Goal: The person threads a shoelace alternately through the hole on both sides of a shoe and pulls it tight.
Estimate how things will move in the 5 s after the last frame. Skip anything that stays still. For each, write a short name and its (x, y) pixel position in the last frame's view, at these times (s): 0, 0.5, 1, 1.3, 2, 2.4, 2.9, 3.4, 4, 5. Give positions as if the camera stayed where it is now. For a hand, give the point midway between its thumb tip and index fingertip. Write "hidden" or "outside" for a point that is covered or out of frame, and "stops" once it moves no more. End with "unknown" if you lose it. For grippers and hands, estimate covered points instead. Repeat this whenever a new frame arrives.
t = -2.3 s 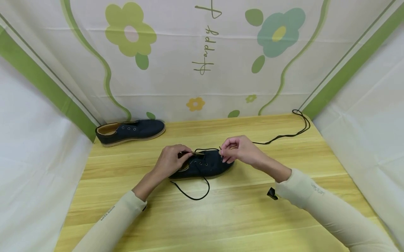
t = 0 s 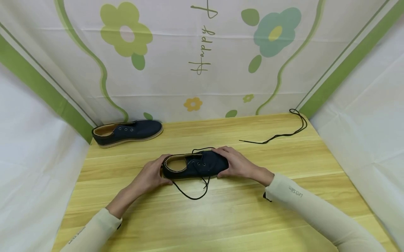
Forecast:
navy blue shoe: (196, 165) (197, 162) (199, 139) (202, 128) (203, 124) stops
black shoelace: (204, 178) (202, 174) (204, 149) (207, 138) (208, 132) stops
left hand: (172, 170) (173, 167) (176, 142) (181, 130) (184, 123) (185, 124) (182, 124) (177, 125) (123, 122) (101, 137)
right hand: (214, 164) (217, 160) (219, 137) (221, 128) (222, 123) (222, 124) (220, 122) (201, 121) (166, 133) (155, 126)

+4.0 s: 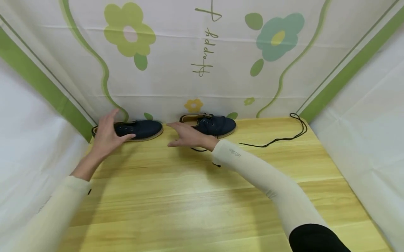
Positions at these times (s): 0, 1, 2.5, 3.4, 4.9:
navy blue shoe: (131, 130) (128, 131) (152, 141) (194, 157) (197, 165)
left hand: (124, 122) (101, 136) (122, 147) (164, 162) (171, 166)
right hand: (166, 134) (155, 127) (185, 139) (225, 155) (231, 159)

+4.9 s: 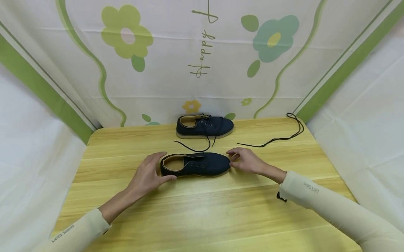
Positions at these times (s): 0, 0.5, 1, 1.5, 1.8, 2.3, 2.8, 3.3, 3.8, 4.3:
black shoelace: (282, 139) (282, 139) (282, 138) (282, 139) (279, 143) (270, 148) (263, 155) (261, 156) stops
left hand: (169, 167) (180, 163) (190, 166) (198, 166) (198, 167) (199, 167) (198, 167) (198, 167) (198, 169) (198, 171)
right hand: (229, 160) (241, 145) (244, 146) (243, 146) (239, 147) (225, 159) (215, 172) (210, 175) (206, 175) (204, 171)

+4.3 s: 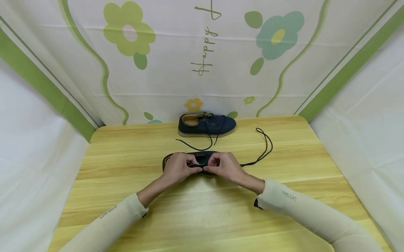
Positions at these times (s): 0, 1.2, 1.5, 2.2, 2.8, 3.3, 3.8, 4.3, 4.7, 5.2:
black shoelace: (261, 157) (260, 156) (258, 157) (235, 176) (234, 156) (233, 156) (232, 156) (232, 158) stops
left hand: (200, 170) (201, 171) (201, 170) (200, 169) (200, 169) (200, 169) (200, 169) (198, 157) (196, 150) (198, 156)
right hand: (206, 170) (203, 166) (205, 159) (229, 141) (256, 126) (272, 125) (277, 124) (254, 125) (236, 136) (220, 146)

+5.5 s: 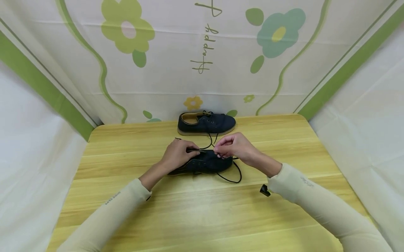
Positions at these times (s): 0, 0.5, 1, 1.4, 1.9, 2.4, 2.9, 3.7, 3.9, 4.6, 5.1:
black shoelace: (234, 161) (236, 165) (237, 166) (239, 170) (239, 172) (239, 170) (236, 166) (228, 158) (226, 156) (221, 143) (222, 141)
right hand: (214, 150) (209, 155) (205, 155) (203, 154) (203, 152) (201, 152) (200, 150) (217, 130) (224, 128) (252, 119) (265, 116)

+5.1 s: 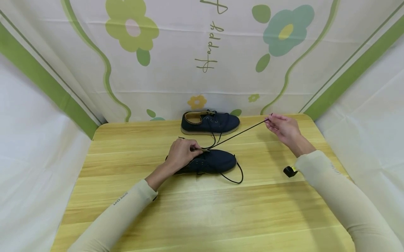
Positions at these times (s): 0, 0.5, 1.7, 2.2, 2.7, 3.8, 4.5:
black shoelace: (226, 141) (227, 141) (232, 144) (236, 151) (236, 153) (228, 168) (228, 178)
left hand: (202, 152) (202, 152) (202, 152) (202, 154) (197, 151) (200, 163) (200, 163)
right hand: (270, 116) (284, 116) (302, 118) (292, 107) (275, 101) (220, 141) (210, 163)

